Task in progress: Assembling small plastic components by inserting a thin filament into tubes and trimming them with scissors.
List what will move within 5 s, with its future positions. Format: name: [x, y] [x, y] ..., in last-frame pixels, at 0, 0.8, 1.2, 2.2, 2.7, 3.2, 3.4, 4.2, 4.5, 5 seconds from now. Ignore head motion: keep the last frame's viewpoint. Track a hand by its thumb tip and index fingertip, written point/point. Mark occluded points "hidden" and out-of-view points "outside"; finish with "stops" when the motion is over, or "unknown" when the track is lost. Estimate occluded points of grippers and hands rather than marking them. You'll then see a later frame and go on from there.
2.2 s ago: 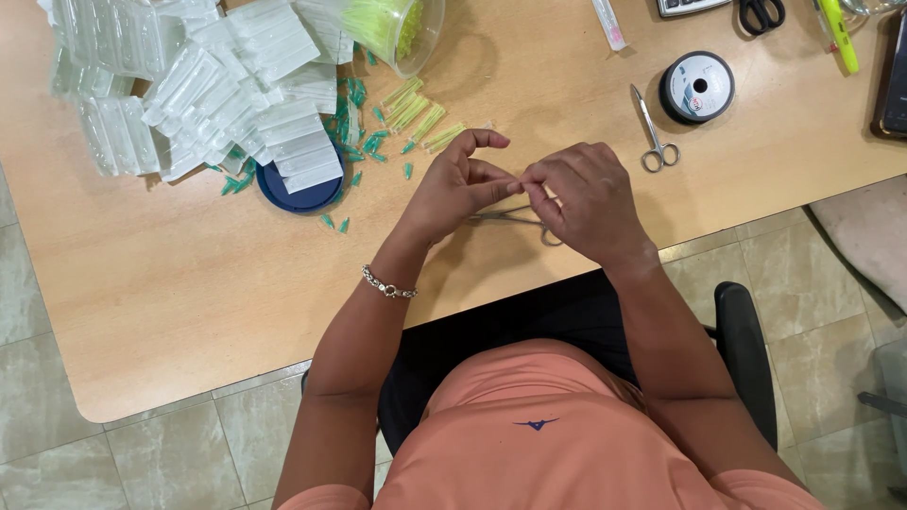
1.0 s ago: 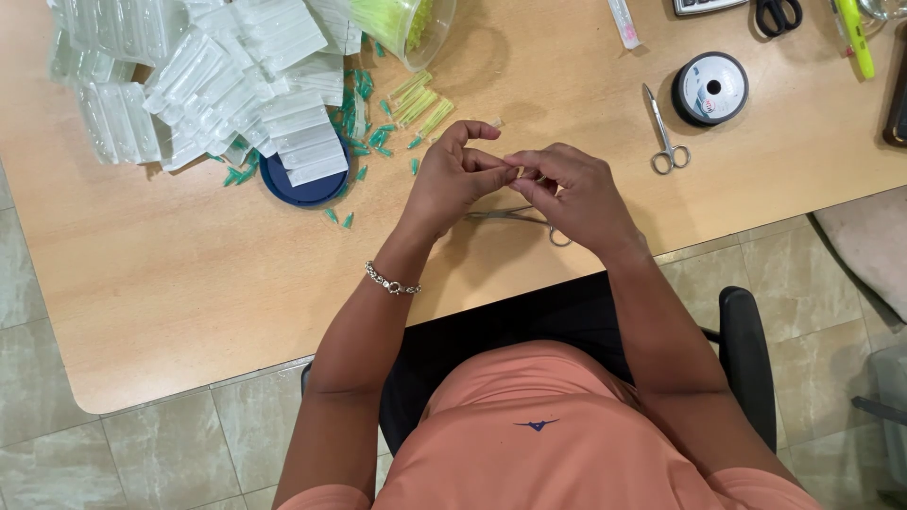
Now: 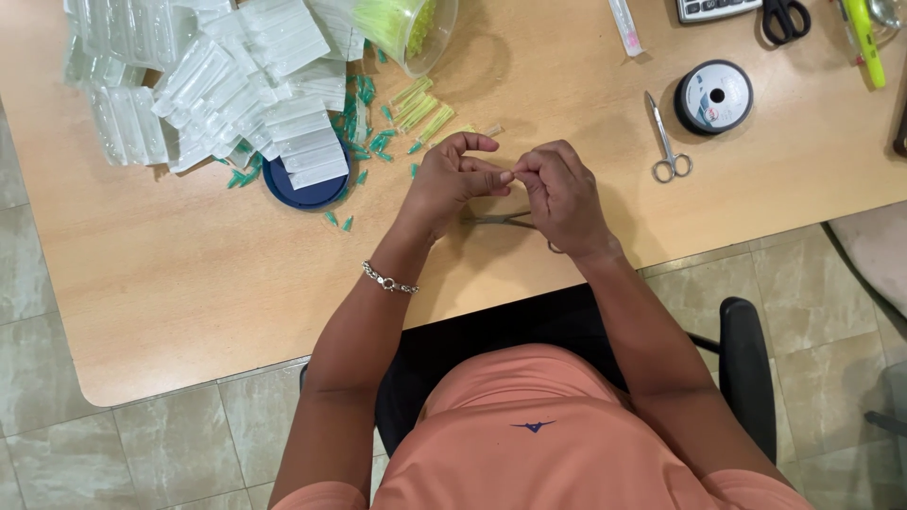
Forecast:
yellow needle tube: [512, 177] [535, 146] [527, 154] [515, 164] [518, 156] [514, 170] [515, 173] [522, 166] [516, 171] [520, 160]
left hand: [509, 182]/[493, 150] [521, 149]/[515, 143] [519, 159]/[517, 157] [512, 167]/[514, 167] [502, 162]/[510, 152] [505, 173]/[507, 176] [513, 180]/[512, 182] [517, 168]/[520, 167] [511, 177]/[518, 157] [515, 171]/[514, 143]
right hand: [520, 169]/[520, 169] [551, 144]/[550, 150] [539, 148]/[538, 152] [508, 169]/[514, 158] [524, 163]/[526, 142] [511, 179]/[514, 159] [513, 180]/[516, 167] [522, 164]/[525, 161] [527, 160]/[526, 156] [524, 158]/[528, 152]

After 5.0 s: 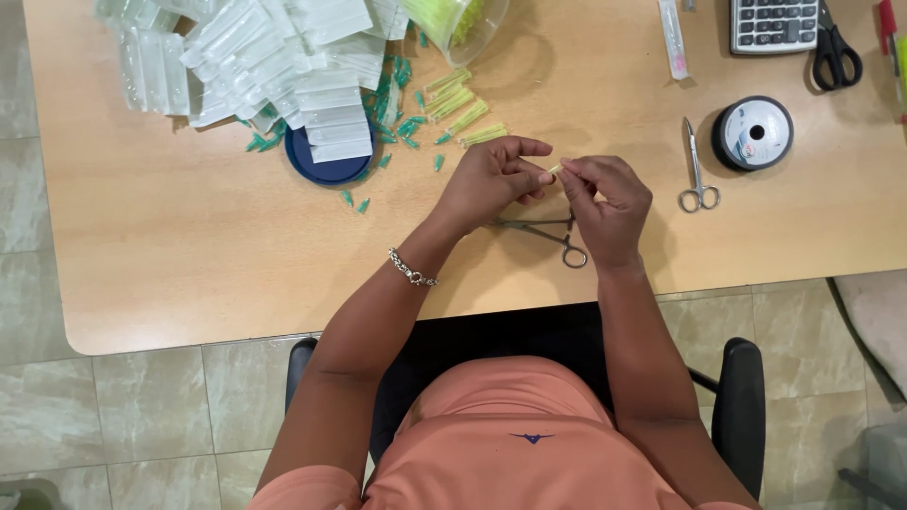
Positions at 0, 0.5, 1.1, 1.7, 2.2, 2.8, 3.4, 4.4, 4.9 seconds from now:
clear plastic jar of yellow tubes: [456, 21] [456, 21] [456, 21] [456, 21] [456, 21] outside [428, 2] [420, 103] [386, 74]
yellow needle tube: [554, 170] [414, 69] hidden hidden hidden hidden hidden hidden hidden
left hand: [547, 180]/[550, 152] [412, 76]/[417, 80] [497, 159]/[496, 150] [484, 132]/[472, 117] [400, 41]/[364, 19] [460, 63]/outside [386, 49]/[409, 16] [410, 62]/[431, 55] [345, 38]/[387, 26]
right hand: [560, 168]/[565, 163] [571, 162]/[566, 161] [561, 167]/[558, 161] [556, 171]/[554, 165] [555, 146]/[552, 130] [498, 5]/outside [533, 13]/outside [520, 143]/[515, 143] [498, 126]/[490, 123]

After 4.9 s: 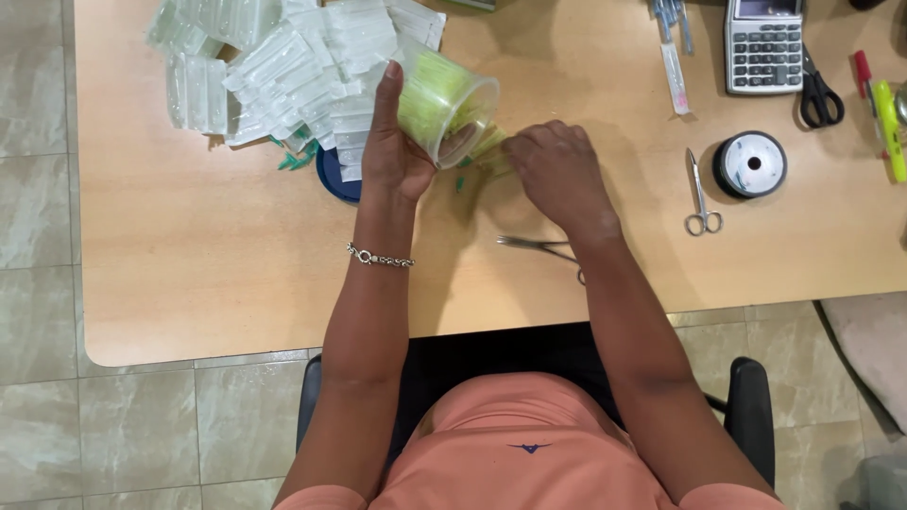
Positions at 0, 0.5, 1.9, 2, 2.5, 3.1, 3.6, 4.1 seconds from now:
clear plastic jar of yellow tubes: [441, 103] [452, 108] [487, 119] [481, 117] [450, 100] [460, 107] stops
yellow needle tube: hidden hidden hidden hidden [505, 176] [476, 233] [466, 199] [536, 160]
left hand: [392, 72]/[423, 62] [406, 71]/[430, 68] [461, 93]/[464, 89] [452, 90]/[462, 83] [407, 77]/[423, 63] [426, 85]/[437, 69] stops
right hand: [517, 154]/[509, 152] [518, 159]/[514, 149] [510, 141]/[527, 141] [517, 140]/[528, 135] [511, 192]/[503, 163] [531, 163]/[522, 158] [477, 216]/[476, 200] [541, 163]/[547, 159]

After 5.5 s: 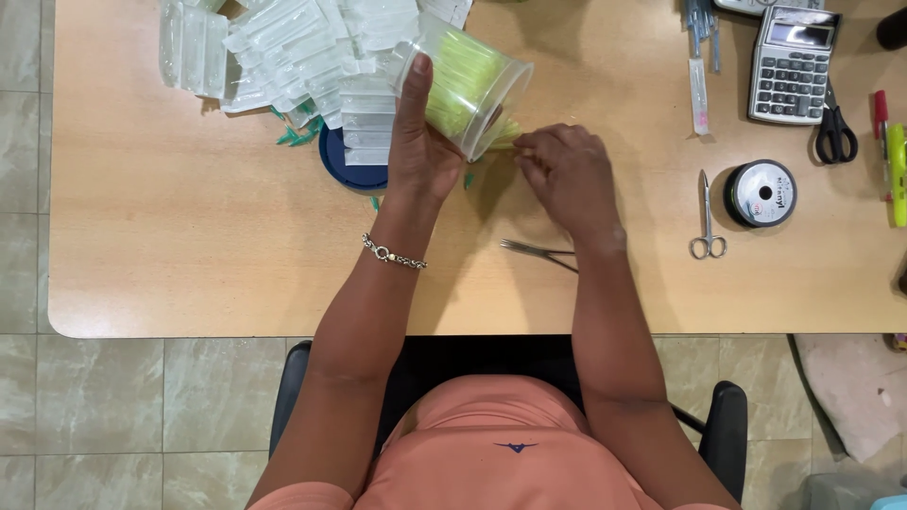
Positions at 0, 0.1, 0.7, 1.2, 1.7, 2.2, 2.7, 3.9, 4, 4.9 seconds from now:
clear plastic jar of yellow tubes: [462, 84] [463, 84] [508, 112] [539, 143] [547, 145] [556, 153] [496, 101] [493, 99] [500, 106] [479, 90]
yellow needle tube: [506, 144] [509, 147] [587, 166] [601, 178] [603, 185] [584, 194] hidden hidden hidden hidden
left hand: [422, 63]/[439, 46] [425, 64]/[439, 48] [486, 86]/[493, 70] [517, 105]/[539, 109] [529, 117]/[534, 107] [541, 127]/[545, 112] [457, 77]/[478, 55] [454, 77]/[473, 52] [467, 84]/[483, 55] [430, 68]/[464, 52]
right hand: [519, 157]/[516, 144] [520, 158]/[518, 146] [601, 187]/[605, 182] [618, 208]/[613, 194] [619, 207]/[623, 201] [593, 187]/[605, 188] [576, 176]/[571, 168] [569, 150]/[572, 149] [566, 145]/[573, 141] [578, 124]/[573, 113]

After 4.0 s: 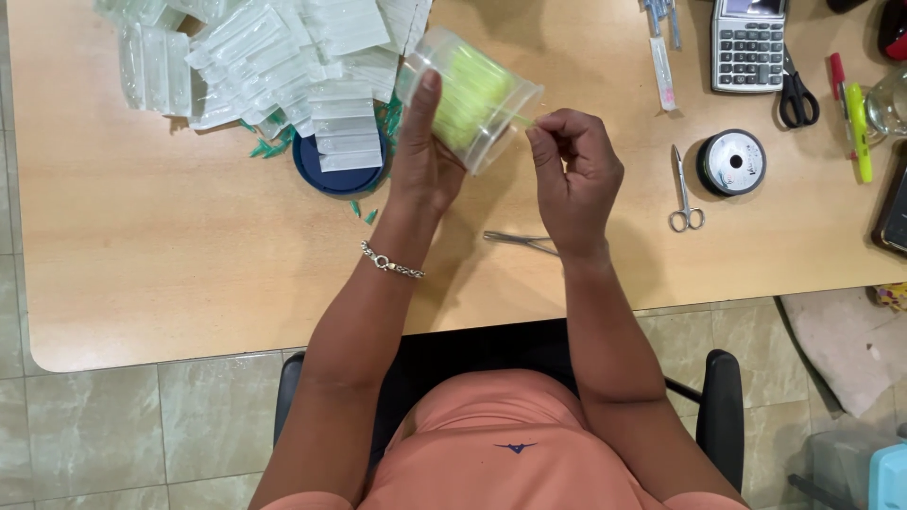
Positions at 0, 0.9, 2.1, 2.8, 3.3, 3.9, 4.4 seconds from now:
clear plastic jar of yellow tubes: [469, 98] [447, 84] [451, 85] [453, 86] [438, 78] [441, 77] [460, 88]
steel forceps: [534, 241] [534, 241] [534, 241] [534, 241] [534, 241] [554, 241] [562, 259]
left hand: [433, 79]/[448, 50] [395, 66]/[428, 49] [393, 70]/[427, 47] [387, 72]/[427, 47] [362, 82]/[406, 35] [368, 83]/[411, 39] [390, 90]/[426, 49]
right hand: [537, 130]/[543, 125] [548, 109]/[541, 99] [500, 111]/[521, 109] [525, 113]/[519, 96] [510, 120]/[502, 107] [581, 246]/[579, 238] [596, 281]/[580, 245]

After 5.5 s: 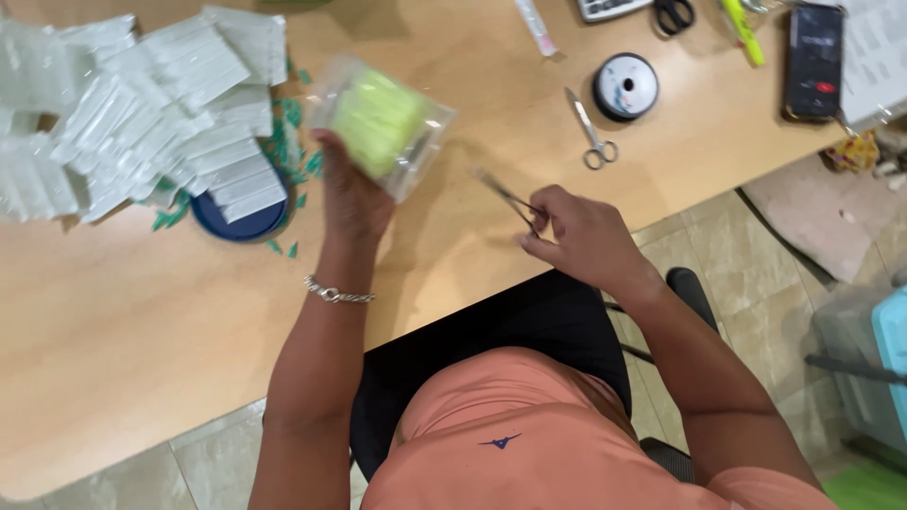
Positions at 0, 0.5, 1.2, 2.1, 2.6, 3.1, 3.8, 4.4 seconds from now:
clear plastic jar of yellow tubes: [380, 126] [390, 130] [406, 138] [391, 126] [260, 105] [285, 103] [309, 106] [312, 108]
steel forceps: [516, 204] [491, 235] [437, 204] [511, 177] [462, 134] [494, 160] stops
left hand: [298, 120]/[365, 86] [320, 140]/[365, 86] [333, 162]/[372, 87] [319, 140]/[371, 89] [170, 145]/[233, 68] [191, 133]/[267, 66] [228, 135]/[275, 72] [226, 138]/[290, 74]
right hand: [524, 239]/[538, 213] [509, 288]/[507, 259] [472, 258]/[475, 233] [531, 225]/[534, 196] [464, 131]/[470, 136] [390, 124]/[389, 128] [390, 134]/[380, 128] [388, 131]/[383, 130]

